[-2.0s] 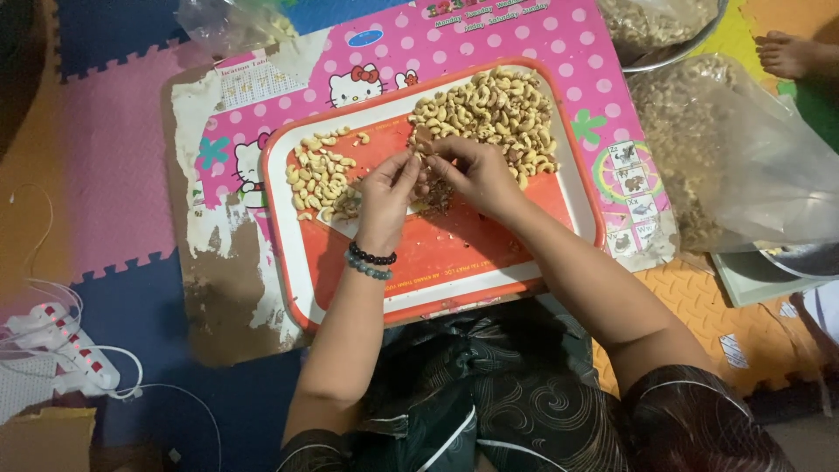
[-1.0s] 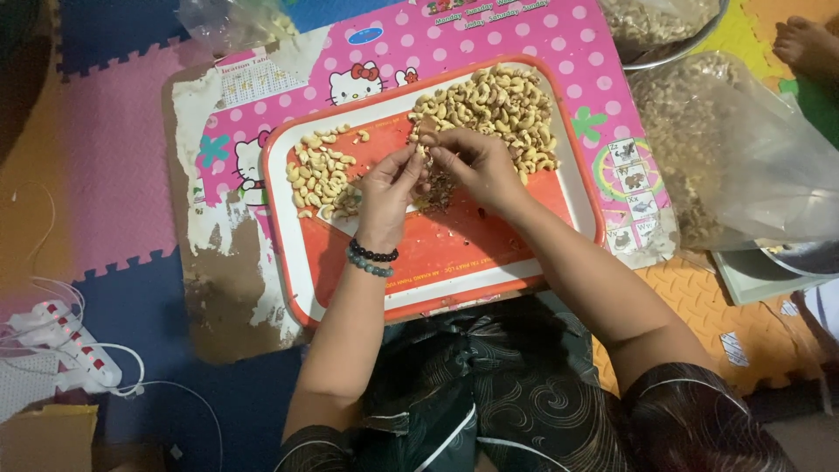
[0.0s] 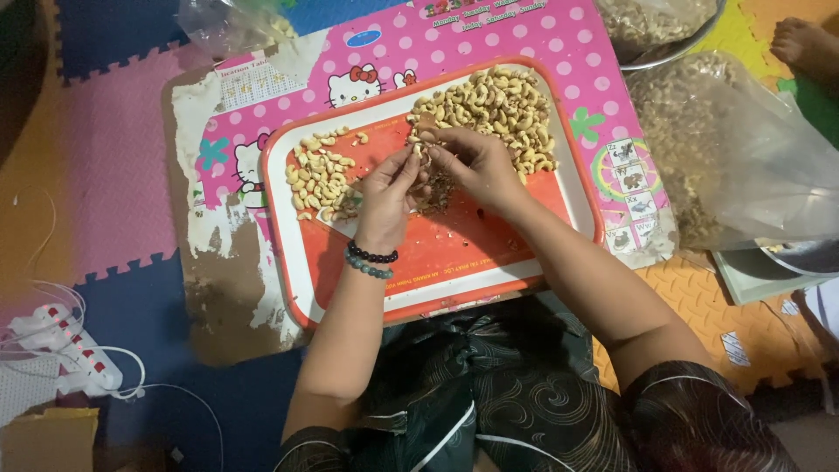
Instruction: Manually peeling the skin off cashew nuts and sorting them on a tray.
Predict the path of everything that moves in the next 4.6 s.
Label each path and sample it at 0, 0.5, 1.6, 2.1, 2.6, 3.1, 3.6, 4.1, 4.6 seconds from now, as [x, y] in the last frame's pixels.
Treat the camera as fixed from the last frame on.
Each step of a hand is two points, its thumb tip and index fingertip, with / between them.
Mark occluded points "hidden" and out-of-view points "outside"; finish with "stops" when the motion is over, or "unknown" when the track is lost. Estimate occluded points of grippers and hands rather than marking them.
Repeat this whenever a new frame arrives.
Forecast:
right hand: [431, 150]/[425, 136] [429, 159]/[421, 143] [450, 145]/[433, 120] [432, 160]/[443, 105] [431, 161]/[422, 142] [441, 163]/[424, 147] [437, 160]/[425, 148] [429, 158]/[423, 139] [443, 159]/[429, 146]

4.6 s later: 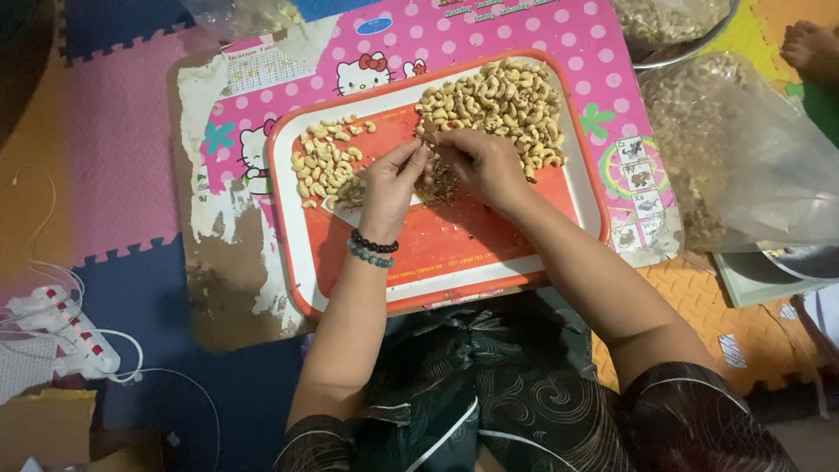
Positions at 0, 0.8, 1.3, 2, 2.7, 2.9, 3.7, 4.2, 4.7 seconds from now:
small dark peeling knife: [451, 146] [454, 146] [456, 147] [499, 113] [533, 155] [467, 134] [508, 105] [552, 154] [458, 144]
right hand: [449, 151]/[435, 138] [439, 147]/[430, 134] [445, 148]/[433, 137] [488, 119]/[485, 64] [458, 133]/[444, 99] [444, 140]/[443, 98] [497, 116]/[503, 57] [469, 139]/[465, 86] [443, 157]/[439, 107]

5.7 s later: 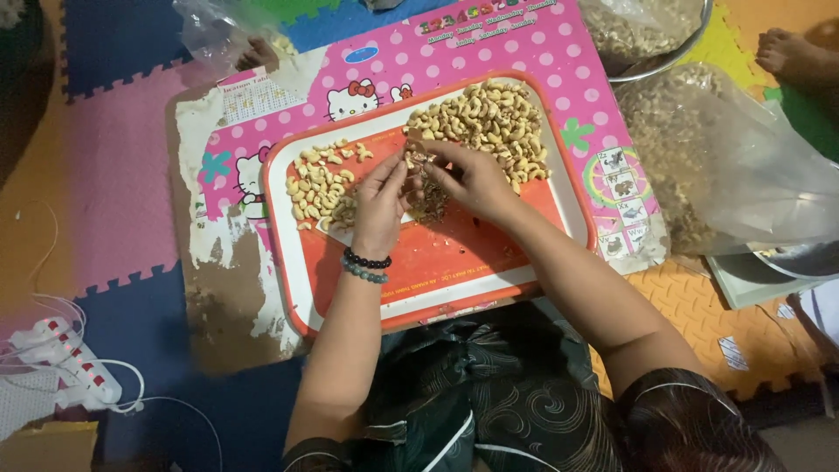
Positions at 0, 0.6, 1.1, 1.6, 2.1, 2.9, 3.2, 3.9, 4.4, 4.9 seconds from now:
small dark peeling knife: [440, 164] [441, 166] [448, 155] [535, 170] [531, 164] [444, 154] [452, 152] [437, 166] stops
left hand: [403, 163]/[405, 152] [411, 165]/[413, 160] [407, 166]/[417, 161] [359, 154]/[333, 151] [409, 172]/[408, 156] [418, 172]/[414, 161] [405, 163]/[408, 154] [405, 167]/[400, 155] [403, 167]/[409, 166] [407, 169]/[404, 161]
right hand: [428, 169]/[420, 147] [430, 167]/[418, 152] [435, 152]/[429, 144] [456, 141]/[448, 110] [448, 143]/[429, 118] [425, 164]/[425, 121] [428, 160]/[439, 108] [427, 168]/[414, 149] [431, 163]/[419, 160] [424, 170]/[415, 154]

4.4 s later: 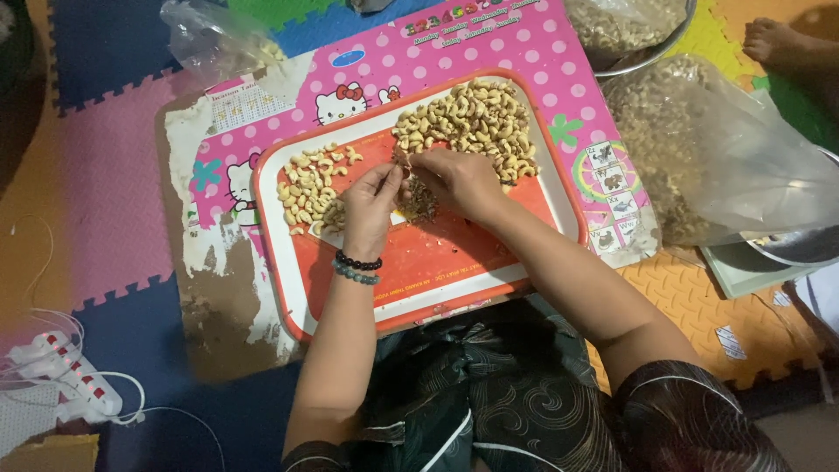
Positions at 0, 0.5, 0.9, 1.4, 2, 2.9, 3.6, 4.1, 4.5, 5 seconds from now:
small dark peeling knife: [430, 169] [430, 169] [503, 186] [430, 163] [431, 168] [441, 154] [435, 165] [430, 173] [501, 189] [429, 164]
left hand: [395, 170]/[401, 169] [400, 172]/[397, 164] [400, 174]/[404, 173] [398, 169]/[394, 157] [405, 172]/[396, 160] [397, 171]/[393, 153] [402, 176]/[393, 162] [401, 174]/[396, 158] [400, 176]/[399, 169] [407, 172]/[398, 154]
right hand: [423, 166]/[410, 163] [416, 172]/[407, 157] [420, 170]/[408, 164] [417, 167]/[409, 145] [414, 170]/[402, 155] [419, 156]/[412, 140] [422, 177]/[410, 167] [415, 178]/[406, 162] [420, 175]/[408, 169] [413, 171]/[406, 154]

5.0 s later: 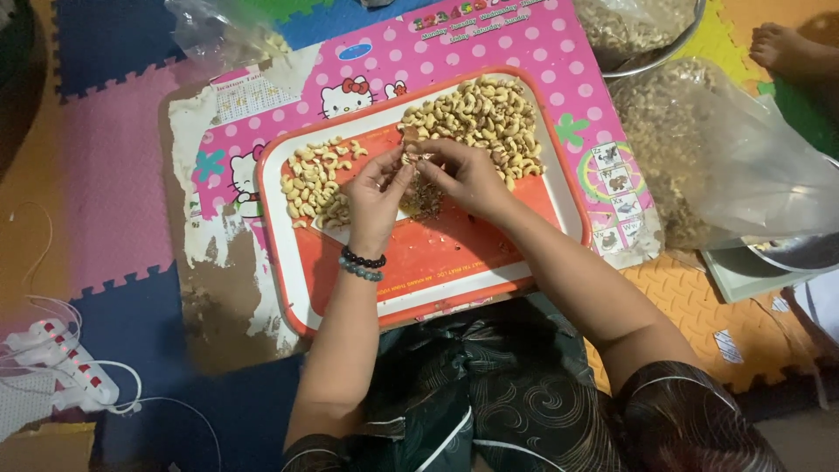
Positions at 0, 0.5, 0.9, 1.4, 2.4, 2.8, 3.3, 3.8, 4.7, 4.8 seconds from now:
small dark peeling knife: [434, 159] [438, 158] [438, 159] [442, 157] [450, 153] [450, 147] [424, 161] [425, 163] [435, 157] [436, 156]
left hand: [411, 166]/[402, 148] [412, 168]/[402, 150] [410, 168]/[401, 149] [367, 164]/[358, 140] [365, 140]/[341, 129] [361, 153]/[360, 142] [392, 166]/[387, 149] [394, 168]/[393, 154] [406, 162]/[409, 161] [404, 164]/[403, 153]
right hand: [417, 165]/[411, 147] [425, 163]/[415, 148] [423, 163]/[416, 150] [437, 146]/[433, 110] [434, 160]/[433, 121] [434, 144]/[432, 114] [412, 168]/[398, 145] [408, 168]/[402, 147] [429, 160]/[412, 155] [424, 160]/[417, 143]

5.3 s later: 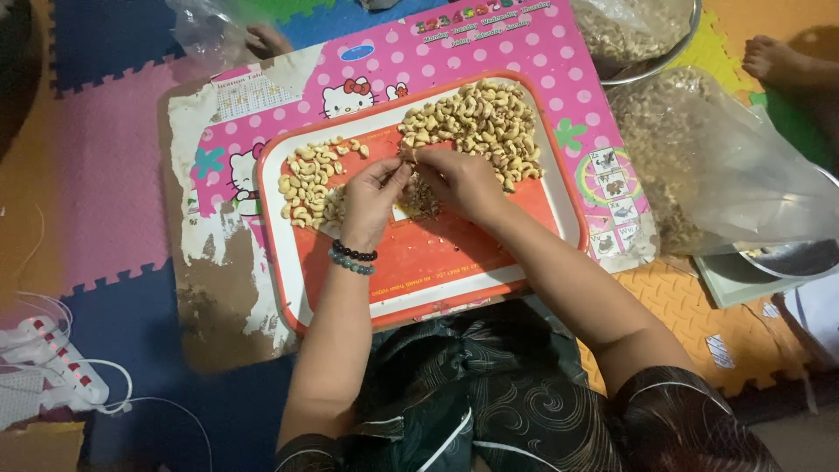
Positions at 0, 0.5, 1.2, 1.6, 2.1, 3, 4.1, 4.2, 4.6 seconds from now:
small dark peeling knife: [436, 161] [434, 165] [440, 162] [434, 166] [440, 162] [440, 163] [445, 152] [443, 156] [456, 139]
cashew nut: [408, 163] [406, 162] [409, 161] [408, 163] [409, 163] [407, 161] [412, 158] [409, 158] [358, 152]
left hand: [411, 167]/[406, 162] [406, 169]/[400, 159] [407, 167]/[405, 162] [409, 167]/[404, 160] [402, 164]/[412, 166] [400, 162]/[407, 166] [405, 165]/[404, 155] [403, 164]/[400, 155] [357, 154]/[352, 144]
right hand: [423, 168]/[412, 160] [416, 173]/[408, 152] [423, 163]/[414, 156] [419, 172]/[412, 152] [423, 161]/[416, 155] [427, 163]/[417, 150] [427, 152]/[420, 141] [424, 161]/[418, 146] [445, 137]/[441, 113]

